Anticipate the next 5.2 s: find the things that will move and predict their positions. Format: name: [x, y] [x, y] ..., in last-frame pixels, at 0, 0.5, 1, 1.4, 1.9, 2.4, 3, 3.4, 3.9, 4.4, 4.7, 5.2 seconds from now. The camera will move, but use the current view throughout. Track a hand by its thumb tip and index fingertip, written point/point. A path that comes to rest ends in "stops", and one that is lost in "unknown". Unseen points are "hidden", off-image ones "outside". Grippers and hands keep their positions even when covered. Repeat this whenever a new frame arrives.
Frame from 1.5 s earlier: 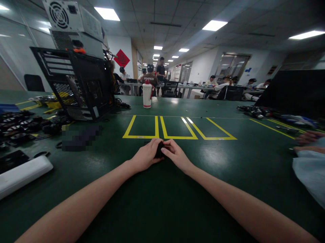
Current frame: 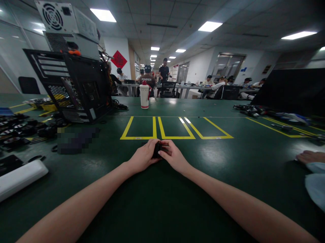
black cylindrical part: [157, 150] [157, 150] [157, 150] [157, 150] [157, 150] [157, 150] [157, 150] [157, 150] [157, 150] [157, 150] [156, 150] [153, 145]
left hand: [160, 158]/[161, 143] [160, 158]/[161, 143] [160, 159]/[162, 142] [160, 159]/[161, 142] [160, 158]/[161, 142] [160, 158]/[161, 143] [160, 158]/[161, 142] [160, 158]/[161, 143] [160, 159]/[161, 143] [160, 159]/[161, 143] [160, 158]/[161, 142] [158, 151]/[154, 138]

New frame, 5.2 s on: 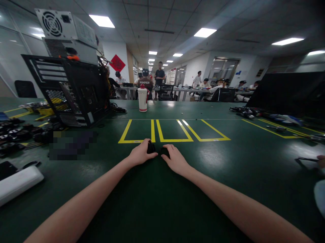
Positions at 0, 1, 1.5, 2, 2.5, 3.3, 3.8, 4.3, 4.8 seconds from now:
black cylindrical part: [151, 148] hidden hidden hidden [154, 150] [155, 151] [155, 151] stops
black plastic ring: [164, 152] outside hidden hidden hidden hidden hidden hidden hidden
right hand: [163, 155]/[162, 147] outside/[109, 223] unknown

